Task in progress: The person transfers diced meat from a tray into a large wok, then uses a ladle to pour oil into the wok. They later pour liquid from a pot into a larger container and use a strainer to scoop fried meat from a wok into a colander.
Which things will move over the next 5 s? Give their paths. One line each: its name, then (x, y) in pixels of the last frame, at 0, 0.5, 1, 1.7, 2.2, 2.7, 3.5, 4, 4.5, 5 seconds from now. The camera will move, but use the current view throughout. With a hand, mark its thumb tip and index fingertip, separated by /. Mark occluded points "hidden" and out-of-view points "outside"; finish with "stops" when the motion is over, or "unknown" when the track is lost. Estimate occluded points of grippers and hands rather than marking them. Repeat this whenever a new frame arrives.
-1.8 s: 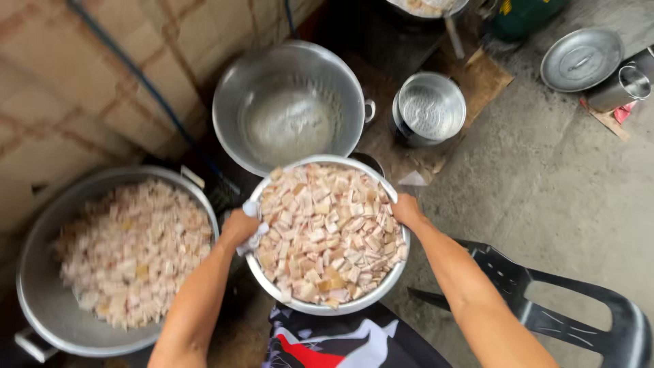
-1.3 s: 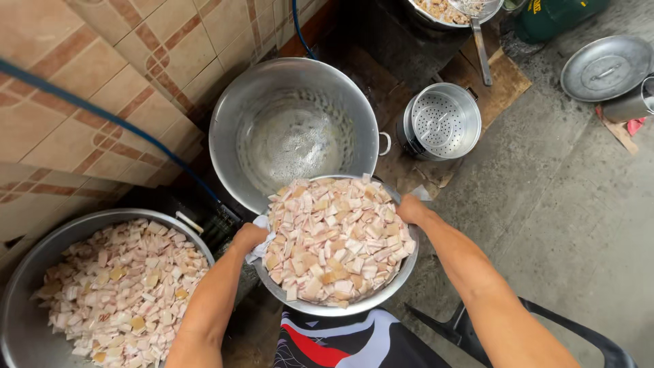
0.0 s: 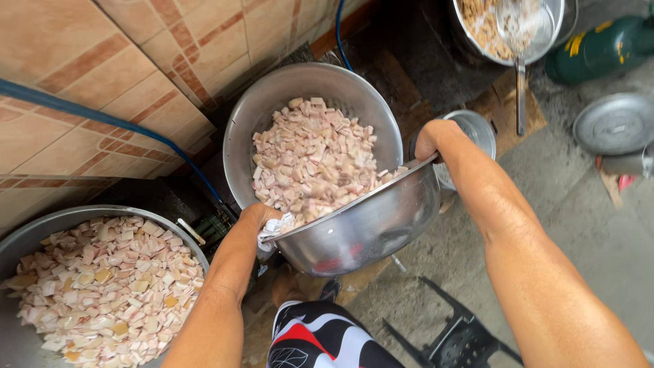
large steel basin: (356, 219) (351, 203) (365, 199) (350, 210) (370, 255) (335, 255) (384, 264) (321, 265) (285, 246) outside
white cloth: (274, 229) (269, 249) (283, 194) (248, 194) (222, 209) (210, 201) (224, 195) (214, 193) (202, 268) outside
left hand: (283, 222)/(274, 226) (287, 215)/(280, 220) (290, 181)/(286, 189) (254, 185)/(258, 170) (222, 196)/(227, 172) (212, 190)/(212, 166) (227, 182)/(224, 159) (217, 183)/(206, 167) (197, 256)/(184, 241) outside/(236, 358)
right hand: (424, 168)/(430, 161) (420, 149)/(426, 143) (444, 149)/(452, 149) (393, 173)/(416, 150) (311, 120)/(316, 111) (297, 123)/(303, 106) (288, 146)/(294, 127) (306, 178)/(302, 169) (339, 190)/(334, 182) (366, 231)/(361, 222)

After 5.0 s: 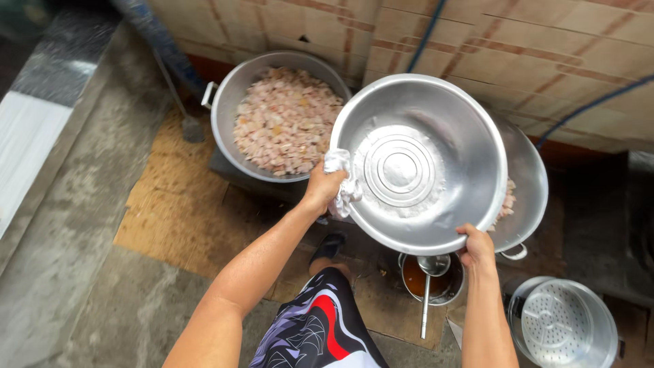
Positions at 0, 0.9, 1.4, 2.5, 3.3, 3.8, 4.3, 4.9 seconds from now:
large steel basin: (417, 164) (60, 182) outside outside outside outside outside hidden
white cloth: (342, 182) (81, 238) outside outside (134, 246) (284, 251) (278, 295) (324, 334)
left hand: (344, 173)/(343, 164) (76, 231)/(81, 226) outside outside (121, 240)/(140, 230) (283, 256)/(295, 250) (271, 293)/(279, 288) (315, 332)/(321, 324)
right hand: (458, 225)/(458, 222) (225, 193)/(233, 190) (44, 194)/(51, 192) outside (275, 302)/(270, 298) (373, 299)/(374, 288) unknown

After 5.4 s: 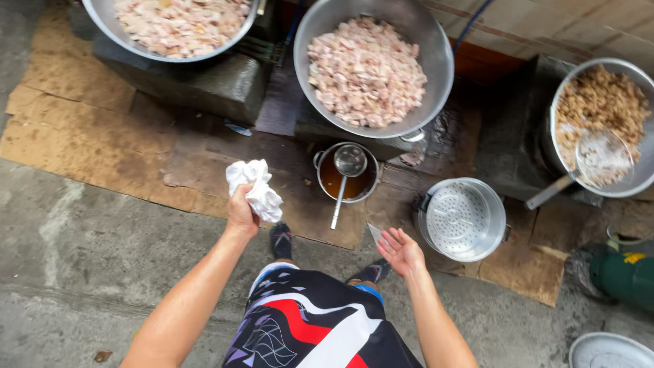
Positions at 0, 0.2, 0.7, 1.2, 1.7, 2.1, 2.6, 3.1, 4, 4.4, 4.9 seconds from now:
white cloth: (255, 189) (287, 188) (299, 197) (290, 187) (285, 189) (281, 194) (272, 198) (283, 197) (279, 184) (268, 189) (266, 181)
long-handled steel ladle: (346, 174) (346, 174) (346, 174) (346, 174) (349, 176) (356, 176) (348, 185) (354, 193) (385, 170) (403, 105) (404, 66)
left hand: (252, 186)/(261, 175) (281, 186)/(288, 173) (294, 191)/(302, 182) (284, 184)/(292, 175) (279, 187)/(286, 180) (274, 191)/(282, 185) (266, 195)/(273, 189) (277, 194)/(284, 188) (271, 183)/(281, 175) (262, 187)/(271, 176) (259, 180)/(268, 169)
right hand: (400, 229)/(389, 229) (404, 226)/(391, 227) (373, 232)/(364, 234) (347, 211)/(346, 217) (342, 216)/(345, 218) (360, 213)/(364, 212) (346, 225)/(348, 226) (352, 244)/(353, 241) (382, 236)/(384, 234) (396, 154)/(398, 157) (406, 121)/(414, 119)

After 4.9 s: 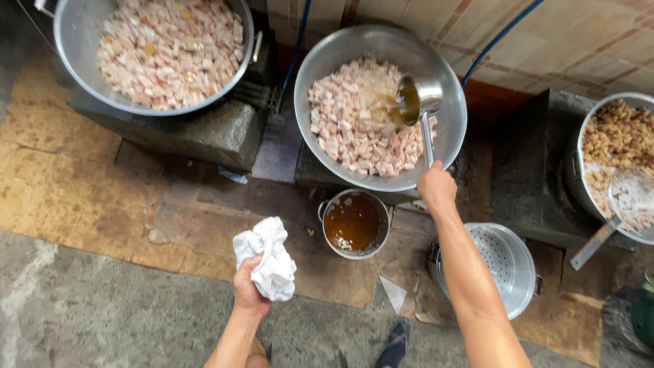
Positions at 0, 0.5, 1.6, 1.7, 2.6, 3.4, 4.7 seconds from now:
white cloth: (267, 258) (276, 236) (280, 267) (274, 269) (294, 263) (301, 241) (290, 238)
long-handled steel ladle: (423, 112) (437, 132) (367, 229) (363, 231) (370, 246) (421, 208) (438, 117)
left hand: (258, 257)/(268, 241) (265, 236)/(278, 220) (269, 266)/(278, 256) (264, 269)/(275, 258) (285, 261)/(294, 250) (291, 239)/(304, 225) (279, 236)/(288, 222)
right hand: (428, 173)/(437, 170) (424, 193)/(421, 191) (374, 273)/(382, 267) (369, 272)/(375, 270) (371, 308)/(373, 307) (425, 286)/(427, 287) (429, 173)/(430, 176)

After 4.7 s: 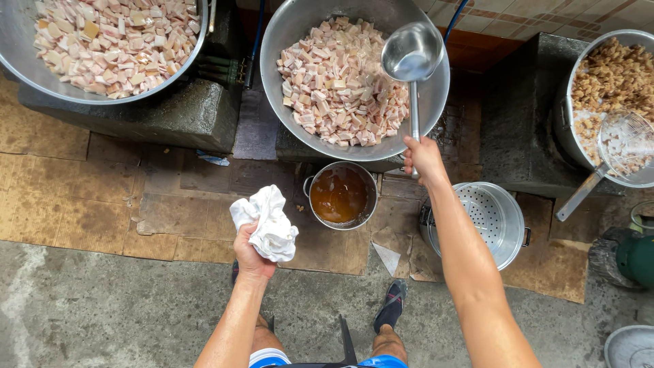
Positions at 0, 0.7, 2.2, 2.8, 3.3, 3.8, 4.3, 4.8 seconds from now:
white cloth: (267, 223) (288, 232) (270, 246) (293, 242) (291, 238) (276, 241) (265, 245) (264, 245)
long-handled steel ladle: (413, 77) (373, 213) (343, 217) (359, 227) (386, 212) (399, 134) (403, 77) (399, 58)
left hand: (254, 223)/(264, 207) (276, 230)/(288, 215) (260, 246)/(270, 234) (283, 240)/(295, 227) (281, 237)/(295, 223) (264, 240)/(276, 224) (253, 245)/(266, 227) (251, 245)/(263, 227)
right hand: (408, 139)/(409, 142) (389, 281)/(384, 280) (354, 267)/(356, 265) (371, 295)/(371, 291) (400, 299)/(401, 295) (401, 202)/(402, 201) (408, 139)/(416, 137) (409, 135)/(425, 119)

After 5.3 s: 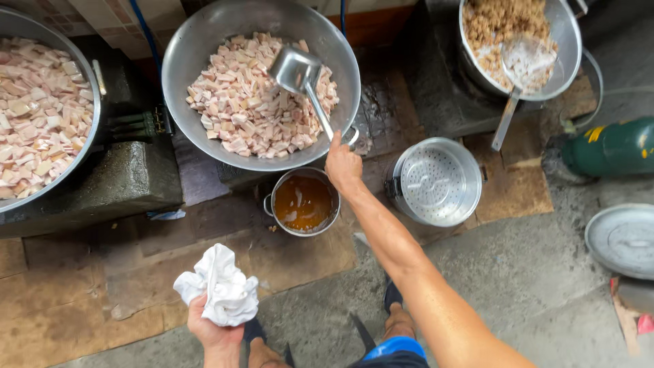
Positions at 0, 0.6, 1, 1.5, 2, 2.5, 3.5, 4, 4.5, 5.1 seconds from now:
white cloth: (220, 285) (261, 235) (358, 223) (404, 156) (515, 149) (554, 160) (407, 271) (380, 242) (344, 218) (338, 211)
long-handled steel ladle: (304, 84) (308, 99) (309, 102) (436, 44) (525, 80) (530, 73) (531, 66) (531, 66) hidden hidden
left hand: (203, 295)/(214, 269) (245, 236)/(258, 213) (342, 224)/(351, 196) (394, 159)/(397, 139) (505, 145)/(510, 137) (545, 157)/(550, 145) (401, 261)/(410, 258) (377, 244)/(375, 244) (258, 228)/(258, 229) (258, 209)/(264, 214)
right hand: (337, 151)/(344, 128) (336, 162)/(335, 158) (362, 166)/(362, 166) (498, 111)/(485, 110) (553, 99)/(547, 105) (565, 105)/(560, 112) (412, 267)/(399, 264) (381, 234)/(370, 238) (344, 212)/(341, 212) (336, 209)/(338, 207)

